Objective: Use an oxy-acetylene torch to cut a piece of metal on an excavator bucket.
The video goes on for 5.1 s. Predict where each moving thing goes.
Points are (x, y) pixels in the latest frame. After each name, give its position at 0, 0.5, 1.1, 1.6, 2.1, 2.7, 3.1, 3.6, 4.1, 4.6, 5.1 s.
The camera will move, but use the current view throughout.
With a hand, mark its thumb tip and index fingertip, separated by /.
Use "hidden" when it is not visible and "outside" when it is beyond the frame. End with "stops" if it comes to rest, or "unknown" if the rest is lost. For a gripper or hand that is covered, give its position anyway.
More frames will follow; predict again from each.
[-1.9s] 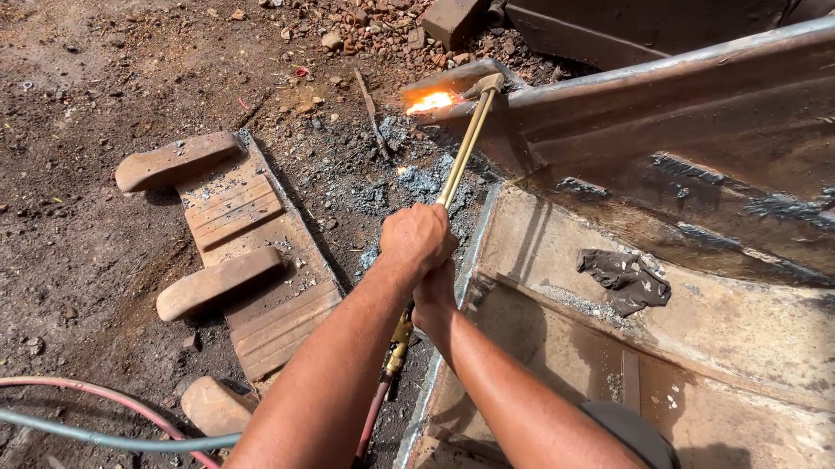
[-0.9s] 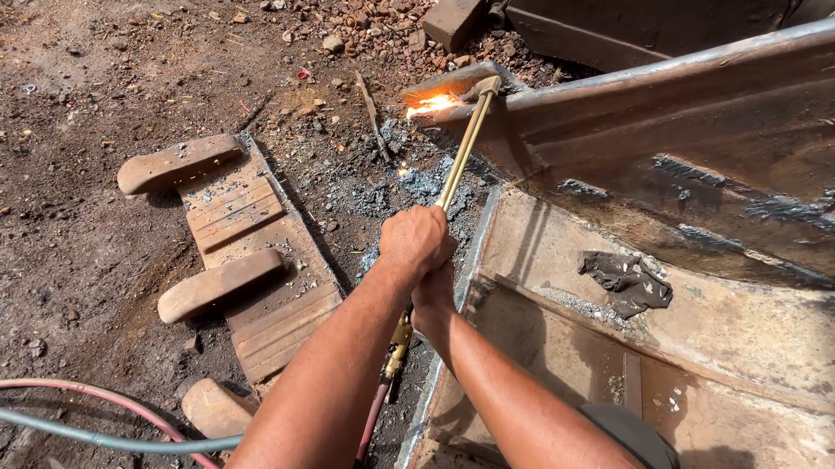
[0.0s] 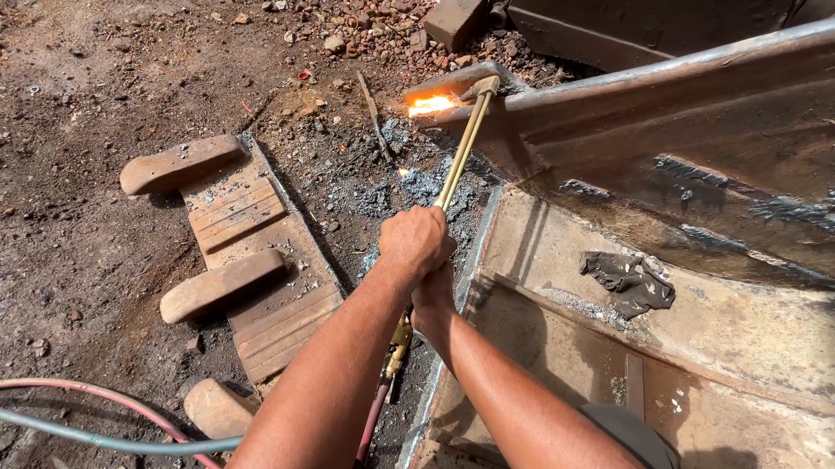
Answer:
brass cutting torch: (444, 201) (442, 199) (447, 200) (434, 200) (428, 201) (419, 197) (428, 193) stops
left hand: (442, 231)/(424, 231) (439, 230)/(423, 228) (440, 227)/(426, 227) (434, 233)/(418, 229) (427, 231)/(412, 227) (412, 223)/(407, 223) (422, 223)/(416, 220) (424, 225)/(415, 221) (425, 230)/(414, 218) stops
right hand: (418, 243)/(408, 245) (415, 244)/(408, 244) (415, 244)/(411, 245) (408, 245)/(401, 247) (404, 243)/(395, 247) (415, 221)/(383, 240) (416, 228)/(393, 240) (412, 235)/(406, 226) (424, 235)/(404, 235) (407, 239)/(408, 231) (408, 235)/(404, 230)

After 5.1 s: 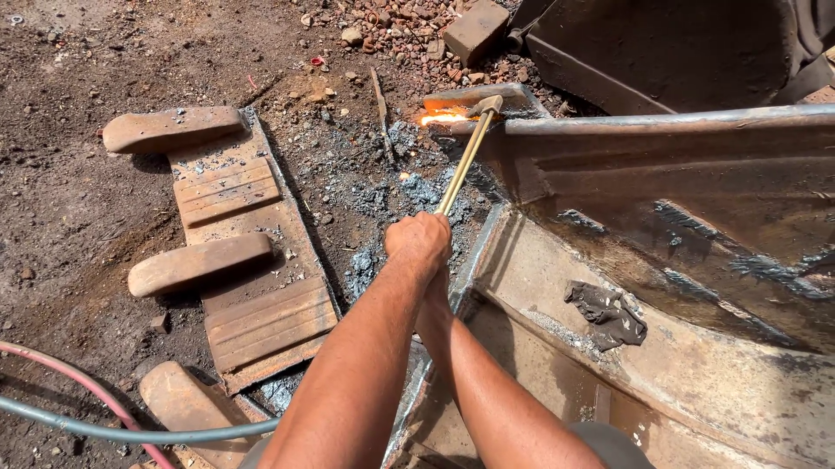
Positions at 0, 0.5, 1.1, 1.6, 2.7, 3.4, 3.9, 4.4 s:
right hand: (420, 240)/(415, 235) (418, 245)/(415, 239) (428, 243)/(421, 231) (410, 246)/(432, 222) stops

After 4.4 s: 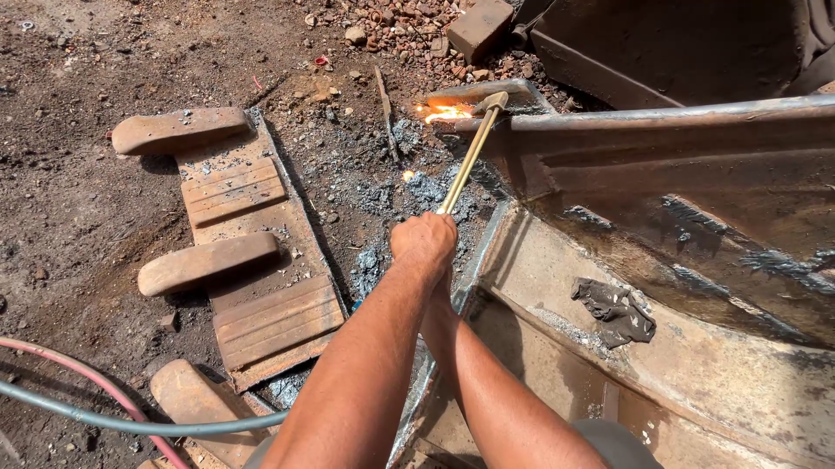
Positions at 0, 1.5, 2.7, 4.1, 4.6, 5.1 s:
brass cutting torch: (447, 207) (444, 208) (436, 206) stops
left hand: (443, 238)/(434, 225) (442, 232)/(431, 228) (425, 230)/(418, 227) (426, 234)/(413, 239) stops
right hand: (425, 240)/(432, 223) (432, 233)/(431, 217) (401, 249)/(402, 244) (408, 249)/(403, 258) stops

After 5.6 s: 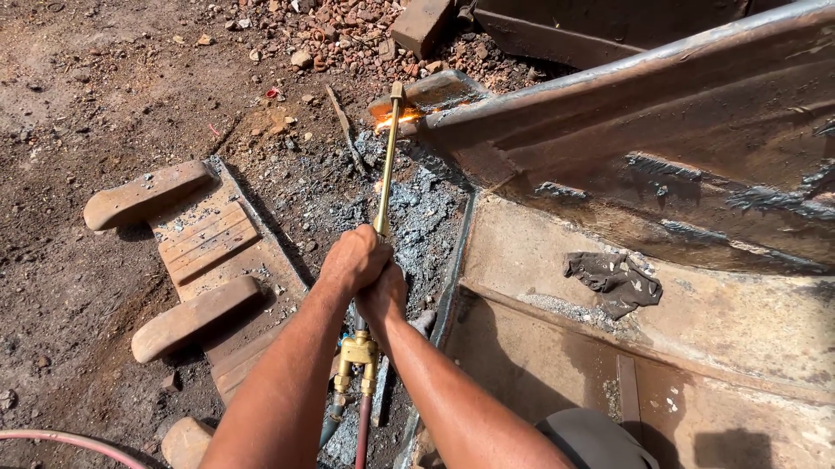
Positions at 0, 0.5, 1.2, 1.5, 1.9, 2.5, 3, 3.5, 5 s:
left hand: (382, 247)/(370, 253) (383, 246)/(371, 252) (373, 247)/(370, 247) (388, 246)/(375, 248) (388, 246)/(377, 241) (385, 237)/(376, 235) (387, 237)/(377, 237) stops
right hand: (360, 269)/(365, 272) (363, 269)/(366, 273) (355, 266)/(366, 266) (355, 270)/(359, 273) (350, 274)/(360, 268) (369, 258)/(363, 263) (371, 255)/(364, 260) (370, 256)/(364, 261) (357, 265)/(362, 262)

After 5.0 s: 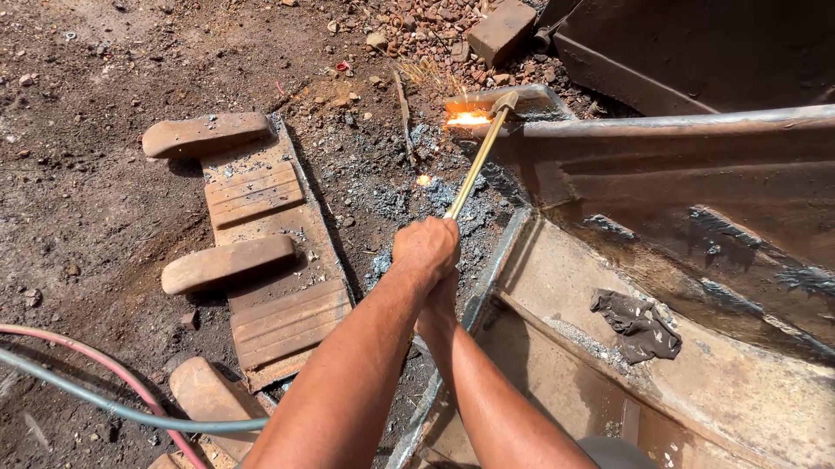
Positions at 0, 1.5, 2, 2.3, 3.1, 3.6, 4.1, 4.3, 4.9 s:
right hand: (414, 254)/(416, 251) (424, 250)/(415, 252) (440, 245)/(421, 239) (430, 246)/(419, 241) (425, 244)/(417, 243) (423, 244)/(417, 243) (428, 240)/(419, 235) (436, 241)/(420, 237) (436, 245)/(419, 243)

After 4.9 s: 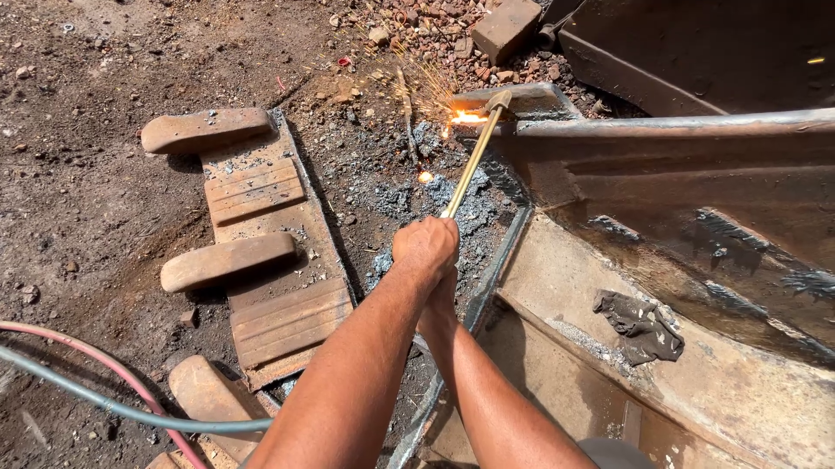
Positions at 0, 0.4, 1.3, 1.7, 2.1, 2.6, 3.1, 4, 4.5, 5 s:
right hand: (440, 247)/(422, 244) (415, 254)/(415, 249) (419, 251)/(419, 244) (431, 242)/(420, 242) (425, 246)/(419, 245) (408, 253)/(417, 248) (414, 252)/(423, 240) (416, 253)/(428, 237) (441, 241)/(426, 234) (440, 240)/(426, 232)

